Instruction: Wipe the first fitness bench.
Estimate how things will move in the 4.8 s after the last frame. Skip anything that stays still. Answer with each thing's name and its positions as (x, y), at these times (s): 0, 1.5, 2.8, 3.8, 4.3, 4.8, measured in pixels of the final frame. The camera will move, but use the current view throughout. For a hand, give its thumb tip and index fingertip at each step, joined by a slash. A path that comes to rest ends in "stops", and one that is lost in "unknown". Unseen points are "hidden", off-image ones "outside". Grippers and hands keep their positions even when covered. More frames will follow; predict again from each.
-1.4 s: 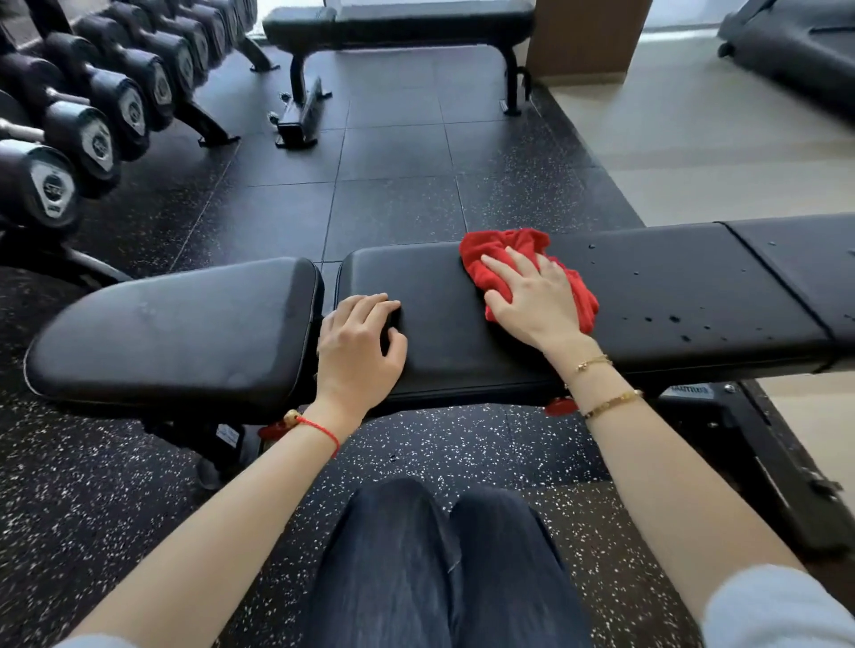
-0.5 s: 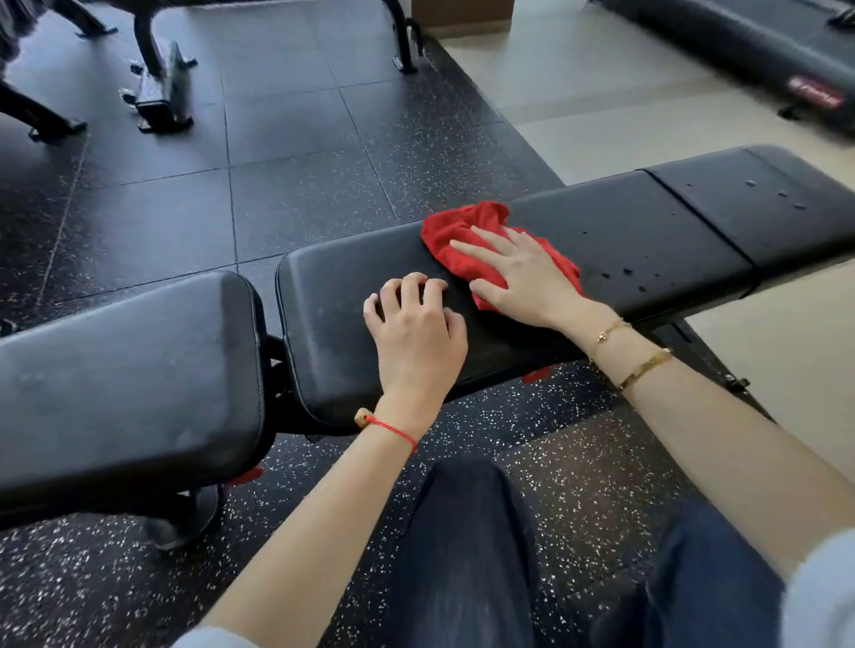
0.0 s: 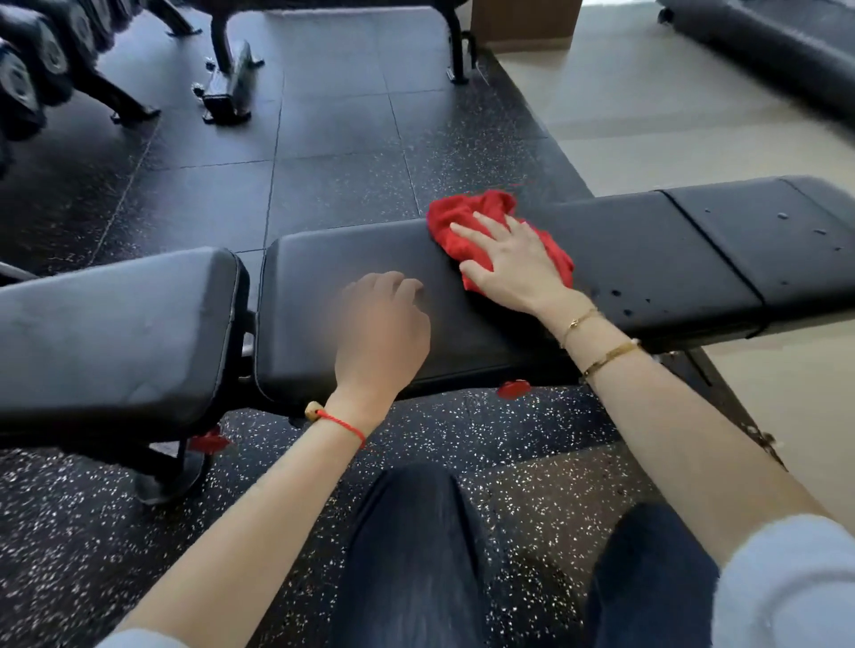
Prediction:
red cleaning cloth: (496, 243) (562, 277) (565, 272) (551, 243) (606, 242) (606, 234)
left hand: (407, 311)/(412, 292) (446, 306)/(423, 287) (449, 303)/(430, 285) (449, 317)/(429, 293) stops
right hand: (464, 263)/(454, 225) (538, 307)/(516, 266) (545, 305)/(521, 265) (521, 270)/(502, 235) (574, 259)/(561, 225) (578, 251)/(565, 217)

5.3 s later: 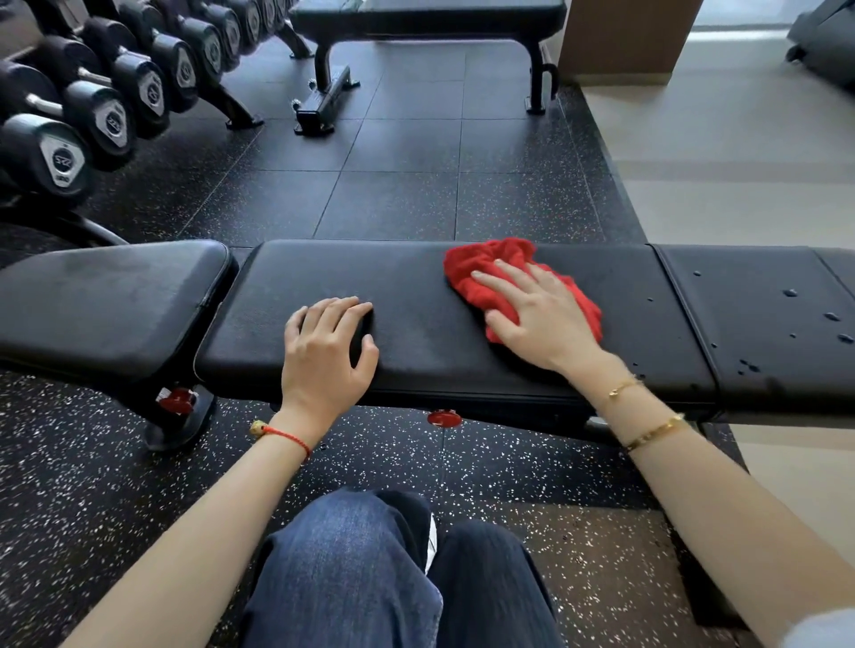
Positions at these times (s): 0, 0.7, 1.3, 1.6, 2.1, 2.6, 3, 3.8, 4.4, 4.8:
red cleaning cloth: (518, 290) (533, 270) (539, 322) (488, 299) (530, 291) (543, 290) (429, 281) (561, 309) (644, 304) (559, 311)
left hand: (364, 335)/(362, 308) (365, 335)/(364, 309) (366, 338)/(363, 312) (365, 337)/(363, 310) (364, 338)/(363, 312) (363, 337)/(362, 311) (361, 339)/(362, 309) (404, 335)/(396, 304) (476, 336)/(469, 310) (476, 336)/(468, 311)
right hand: (491, 312)/(481, 272) (500, 284)/(498, 249) (507, 344)/(497, 302) (450, 320)/(442, 283) (491, 301)/(488, 268) (510, 306)/(503, 270) (405, 307)/(389, 274) (530, 324)/(523, 286) (606, 313)/(604, 276) (529, 334)/(517, 294)

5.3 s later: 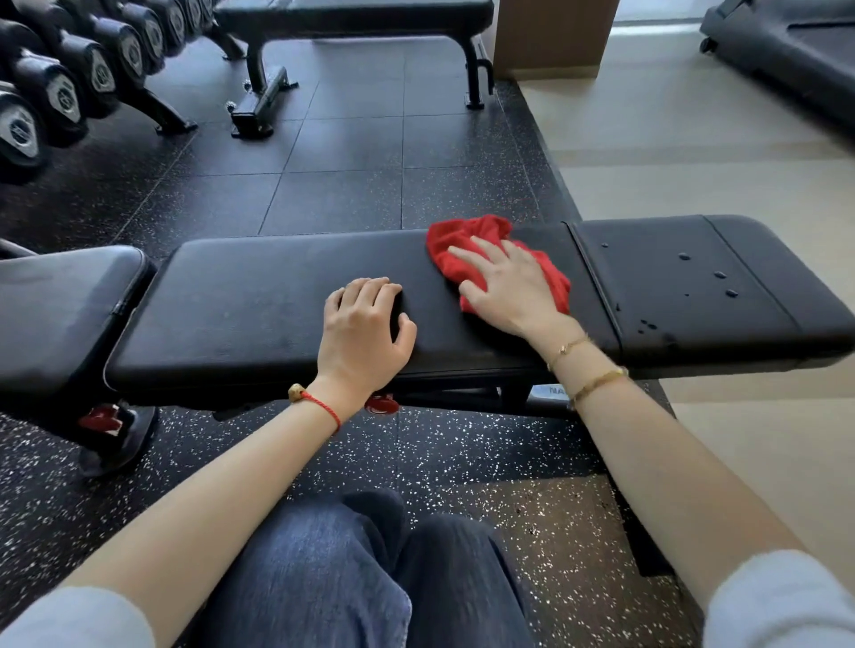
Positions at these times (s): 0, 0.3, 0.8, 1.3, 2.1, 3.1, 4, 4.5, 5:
red cleaning cloth: (494, 265) (540, 302) (528, 313) (525, 315) (615, 264) (617, 286) (633, 260) (701, 250) (705, 281)
left hand: (400, 317)/(392, 297) (395, 319)/(393, 296) (397, 321)/(391, 297) (396, 321)/(388, 299) (400, 312)/(404, 298) (525, 317)/(508, 293) stops
right hand: (464, 284)/(455, 251) (514, 322)/(503, 283) (501, 329)/(492, 289) (501, 342)/(489, 299) (582, 276)/(580, 241) (597, 308)/(577, 270) (604, 278)/(588, 244) (666, 261)/(657, 231) (670, 295)/(661, 258)

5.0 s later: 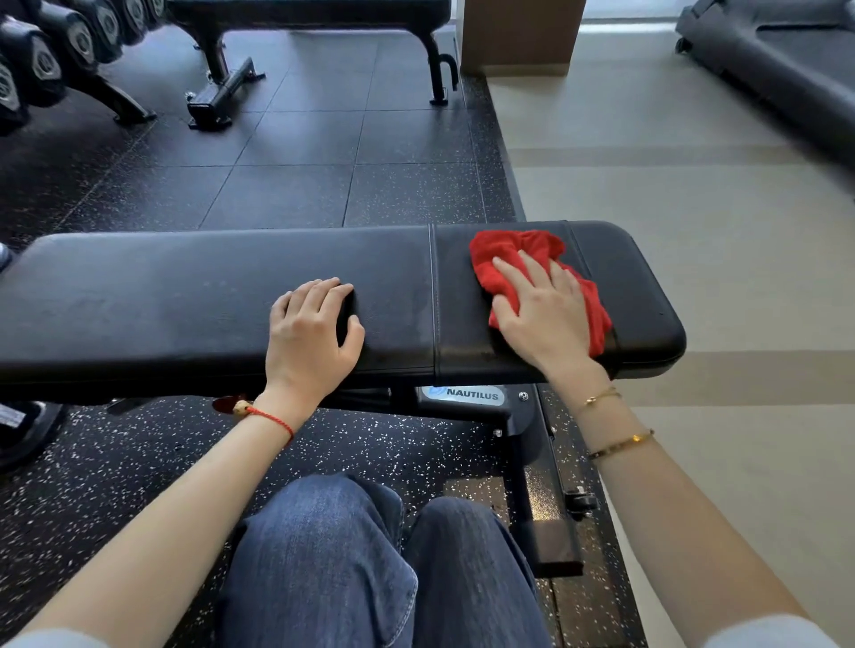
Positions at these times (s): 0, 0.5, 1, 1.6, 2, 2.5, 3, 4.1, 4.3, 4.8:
red cleaning cloth: (537, 286) (558, 297) (492, 289) (500, 292) (585, 294) (602, 272) (571, 248) (516, 300) (544, 276) (591, 311)
left hand: (349, 317)/(343, 294) (350, 319)/(342, 293) (348, 321)/(344, 294) (349, 318)/(343, 293) (430, 306)/(429, 279) (433, 313)/(432, 284) (393, 311)/(385, 286) (389, 316)/(383, 292) stops
right hand: (501, 300)/(500, 261) (525, 309)/(523, 273) (470, 307)/(460, 267) (476, 316)/(461, 278) (553, 305)/(549, 269) (564, 281)/(561, 247) (538, 255)/(535, 228) (494, 323)/(478, 285) (509, 286)/(506, 253) (562, 323)/(555, 284)

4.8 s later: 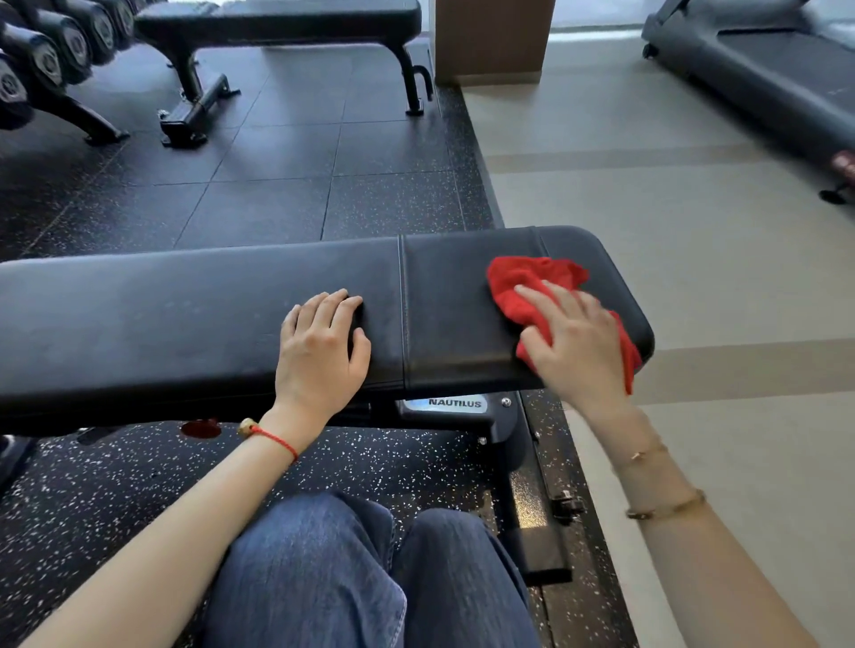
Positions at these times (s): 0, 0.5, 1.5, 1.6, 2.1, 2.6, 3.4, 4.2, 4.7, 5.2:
red cleaning cloth: (558, 315) (493, 250) (491, 323) (551, 323) (494, 252) (486, 265) (433, 261) (383, 312) (449, 260) (576, 281)
left hand: (355, 332)/(351, 305) (356, 331)/(351, 307) (355, 332)/(351, 307) (355, 332)/(351, 306) (356, 329)/(351, 307) (315, 330)/(307, 302) (315, 335)/(304, 310) (311, 334)/(303, 311) (313, 335)/(305, 311) (327, 332)/(332, 313)
right hand: (531, 329)/(522, 290) (463, 260)/(455, 236) (466, 354)/(451, 312) (522, 344)/(514, 302) (462, 261)/(456, 240) (458, 278)/(451, 249) (398, 274)/(393, 247) (362, 342)/(341, 309) (418, 275)/(410, 249) (540, 286)/(541, 256)

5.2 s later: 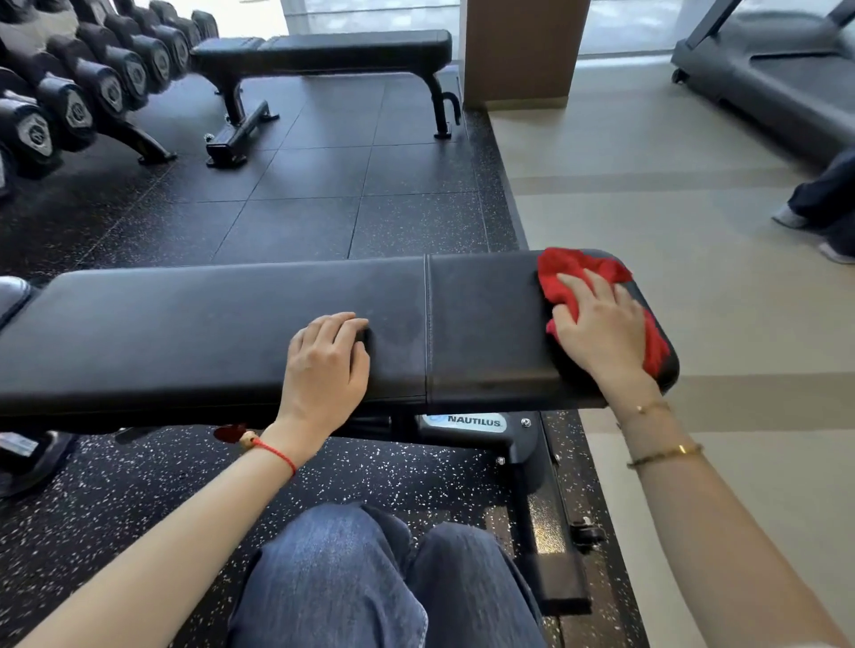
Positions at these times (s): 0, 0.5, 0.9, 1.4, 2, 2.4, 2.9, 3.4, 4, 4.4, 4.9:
red cleaning cloth: (598, 305) (607, 331) (560, 269) (592, 288) (497, 314) (493, 315) (493, 313) (474, 199) hidden outside outside
left hand: (354, 347)/(359, 329) (437, 344)/(437, 321) (439, 341)/(437, 321) (436, 344)/(436, 318) (374, 348)/(373, 327) (373, 345)/(375, 325) (371, 347)/(373, 325) (293, 210)/(314, 199) unknown
right hand: (562, 308)/(564, 279) (580, 341)/(573, 306) (529, 274)/(523, 254) (565, 293)/(559, 264) (470, 339)/(455, 306) (477, 306)/(482, 264) (465, 338)/(469, 284) (440, 226)/(445, 168) unknown

